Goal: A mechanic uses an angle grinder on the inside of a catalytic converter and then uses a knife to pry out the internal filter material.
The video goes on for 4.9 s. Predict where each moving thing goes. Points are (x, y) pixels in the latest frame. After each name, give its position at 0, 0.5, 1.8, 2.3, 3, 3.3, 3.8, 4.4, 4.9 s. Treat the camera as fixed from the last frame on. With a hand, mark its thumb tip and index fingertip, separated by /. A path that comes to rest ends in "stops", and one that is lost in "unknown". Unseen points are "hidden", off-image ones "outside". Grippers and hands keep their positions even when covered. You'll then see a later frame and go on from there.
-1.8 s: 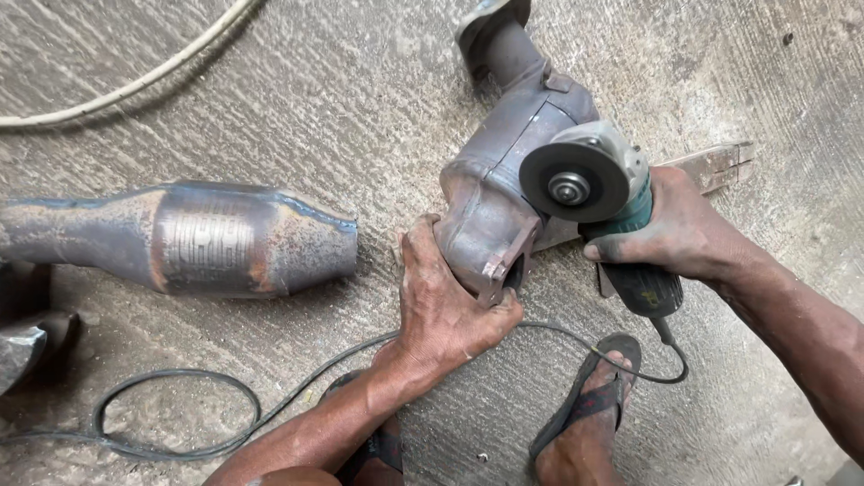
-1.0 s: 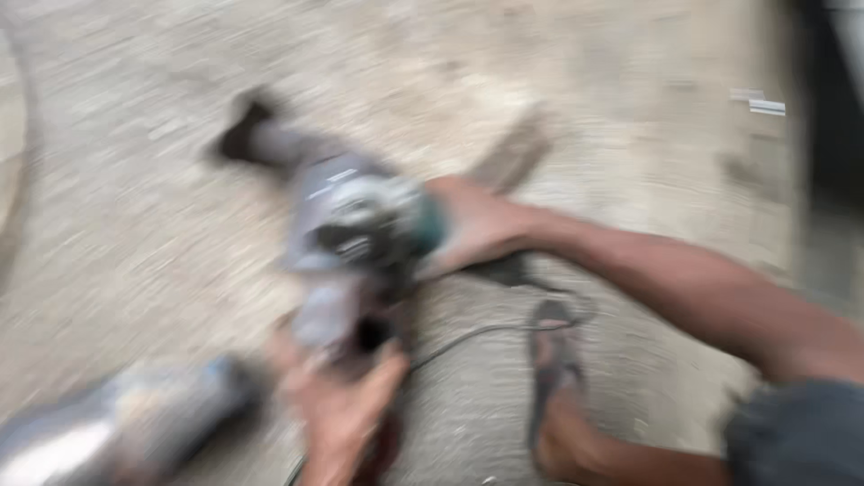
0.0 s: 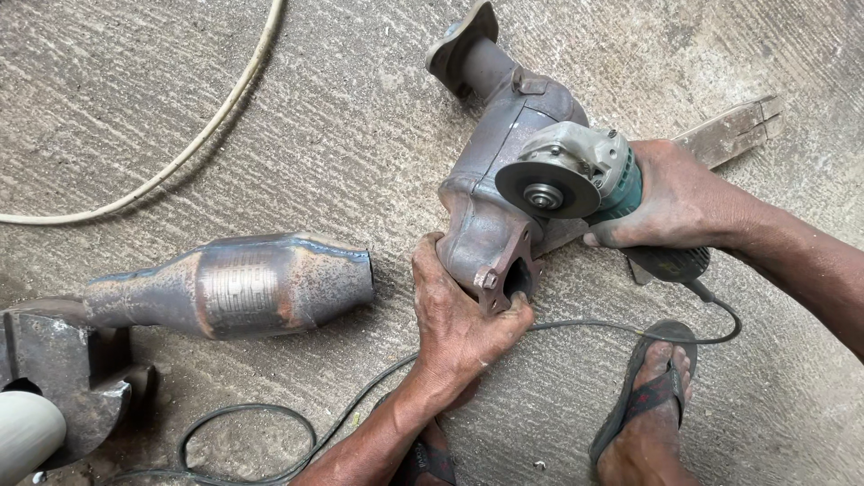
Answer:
teal angle grinder: (610, 192) (623, 185) (629, 181) (631, 180) (635, 181) (640, 183) (640, 184) (635, 173) (626, 175)
right hand: (595, 239)/(582, 189) (603, 232)/(603, 195) (605, 228)/(608, 193) (609, 231)/(608, 188) (623, 231)/(632, 201) (631, 235)/(630, 199) (637, 236)/(632, 204) (614, 223)/(616, 179) (609, 220)/(610, 188)

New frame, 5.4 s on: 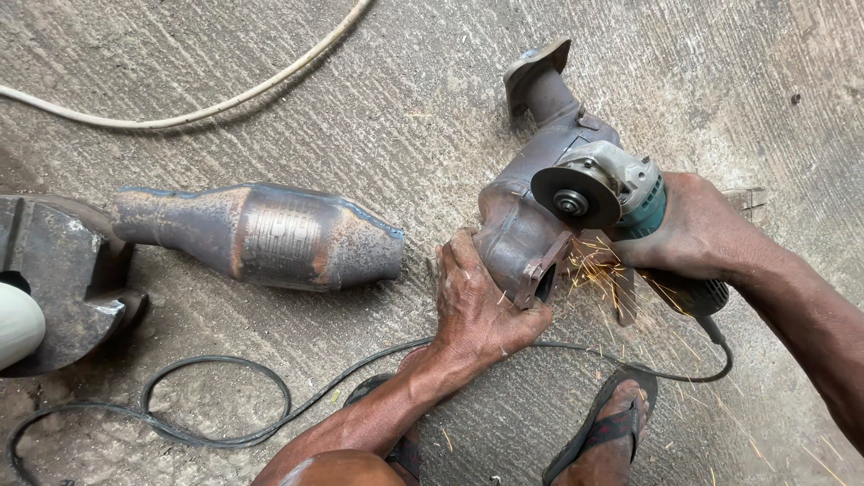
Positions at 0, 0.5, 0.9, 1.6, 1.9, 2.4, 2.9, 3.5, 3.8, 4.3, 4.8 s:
flanged catalytic converter: (543, 170) (542, 171) (540, 172) (539, 172) (537, 172) (538, 172) (536, 178) (528, 180) stops
right hand: (606, 255)/(624, 231) (615, 255)/(631, 230) (612, 251)/(628, 227) (630, 254)/(643, 235) (627, 256)/(643, 238) (639, 261)/(650, 242) (623, 246)/(630, 220) (618, 245)/(625, 218) (617, 246)/(629, 221) (616, 245)/(632, 225) (621, 248)/(633, 215)

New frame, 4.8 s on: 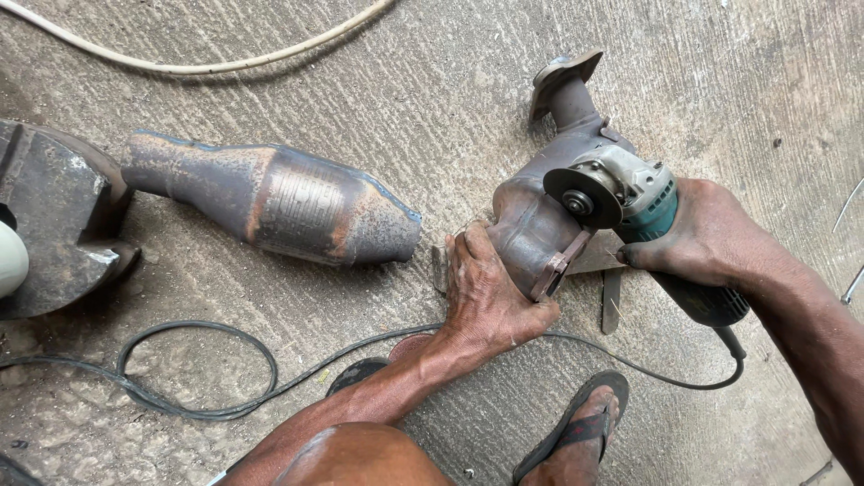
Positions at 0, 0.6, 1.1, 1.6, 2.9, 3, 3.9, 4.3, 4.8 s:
teal angle grinder: (648, 216) (657, 223) (659, 230) (656, 241) hidden hidden (758, 256) stops
flanged catalytic converter: (551, 178) (561, 175) (566, 175) (577, 178) (654, 176) (647, 162) (674, 213) (670, 224) (647, 210)
left hand: (540, 303)/(494, 236) (539, 301)/(492, 234) (543, 301)/(495, 236) (543, 301)/(493, 230) (481, 204)/(473, 211) (470, 186)/(469, 186) (523, 253)/(508, 215) (541, 313)/(514, 223) (517, 319)/(489, 223)
right hand: (626, 255)/(639, 226) (640, 266)/(657, 244) (622, 271)/(645, 254) (624, 274)/(635, 255) unknown

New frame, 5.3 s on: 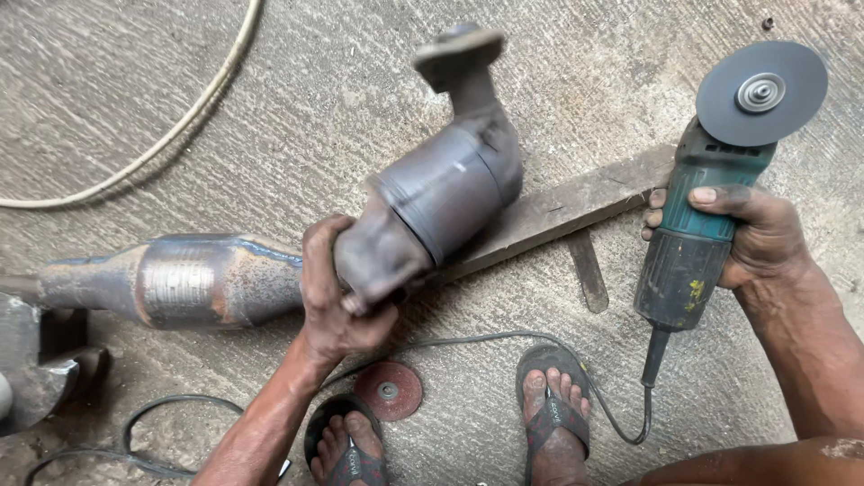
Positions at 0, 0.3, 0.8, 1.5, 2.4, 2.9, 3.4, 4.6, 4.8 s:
teal angle grinder: (709, 200) (741, 219) (856, 291) outside (808, 306) (740, 308) (733, 314) (798, 336) (798, 336)
flanged catalytic converter: (443, 192) (437, 190) (487, 191) (487, 191) (463, 188) (451, 186) (468, 194) (439, 59) (451, 45)
left hand: (381, 292)/(347, 226) (384, 278)/(328, 220) (439, 404)/(427, 367) unknown
right hand: (695, 197)/(672, 177) (718, 200)/(678, 187) (726, 228)/(669, 216) (694, 272)/(642, 254) (746, 265)/(700, 241) (728, 272)/(681, 270) (725, 278)/(715, 303) (555, 289)/(590, 266) (570, 281)/(588, 265)

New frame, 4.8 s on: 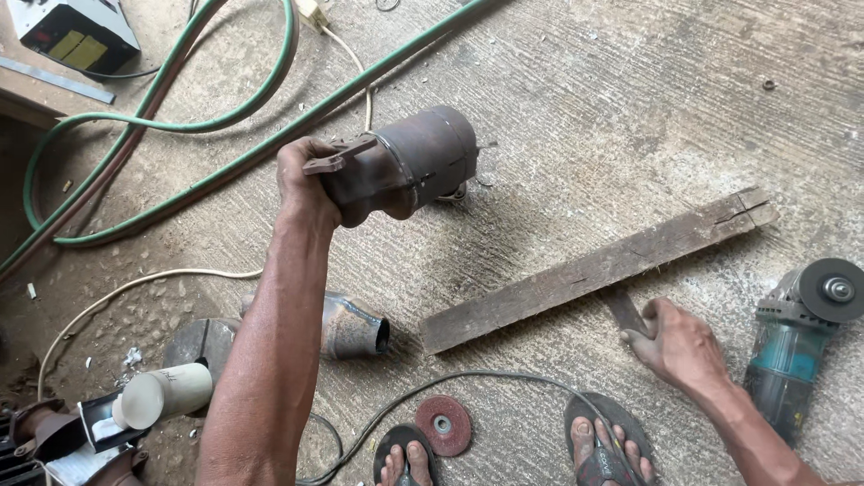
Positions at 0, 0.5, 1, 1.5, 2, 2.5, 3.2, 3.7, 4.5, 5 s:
flanged catalytic converter: (419, 159) (458, 210) (482, 205) (492, 200) (491, 198) (490, 198) (476, 241) (478, 200) (483, 246) (475, 250)
flat metal knife blade: (625, 313) (628, 313) (653, 335) (627, 269) (538, 233) (538, 228) (636, 225) (648, 230) (568, 259) (612, 232)
left hand: (331, 150)/(342, 146) (373, 188)/(375, 175) (384, 168)/(390, 164) (394, 155)/(398, 151) (399, 148)/(399, 141) (394, 156)/(395, 147) (393, 224)/(392, 214) (418, 240)/(406, 239) (432, 301)/(424, 296) (429, 308)/(434, 312)
right hand: (627, 337)/(646, 322) (628, 331)/(654, 327) (658, 360)/(664, 319) (659, 300)/(636, 266) (593, 259)/(562, 224) (570, 253)/(558, 225) (651, 250)/(637, 272) (665, 261)/(653, 251) (591, 274)/(582, 296) (624, 260)/(613, 264)

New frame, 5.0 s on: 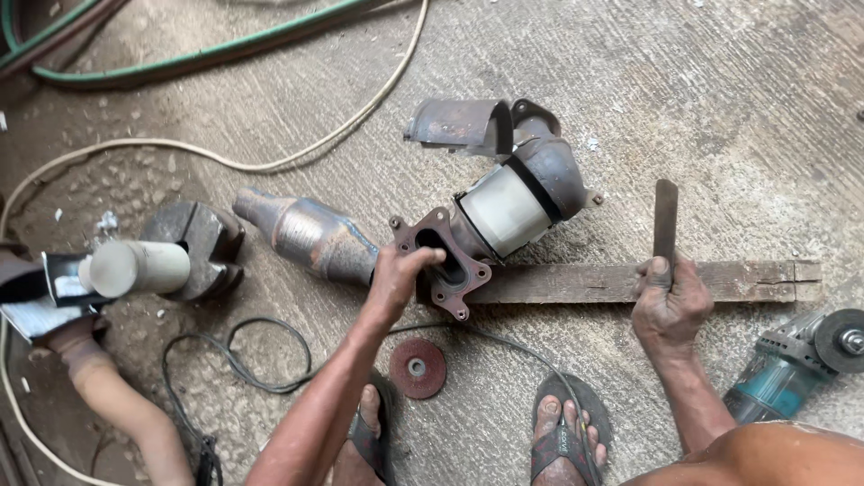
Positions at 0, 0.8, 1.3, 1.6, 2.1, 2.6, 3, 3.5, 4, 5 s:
flanged catalytic converter: (506, 207) (479, 208) (483, 204) (485, 212) (484, 206) (497, 206) stops
flat metal knife blade: (664, 227) (685, 220) (681, 223) (759, 254) (582, 76) (590, 78) (585, 78) (587, 81) (599, 91) (597, 85)
left hand: (442, 254)/(444, 260) (411, 148)/(432, 134) (375, 155)/(393, 114) (371, 159)/(407, 120) (433, 91)/(442, 112) (420, 115)/(444, 101) (419, 136)/(449, 113) (419, 137)/(451, 102) (425, 157)/(457, 116) (509, 112)/(501, 93)
right hand: (659, 259)/(643, 261) (682, 239)/(666, 252) (678, 237)/(665, 254) (790, 289)/(789, 281) (593, 105)/(588, 125) (597, 105)/(582, 113) (589, 105)/(572, 116) (592, 111)/(574, 128) (603, 120)/(587, 136) (603, 121)/(596, 147)

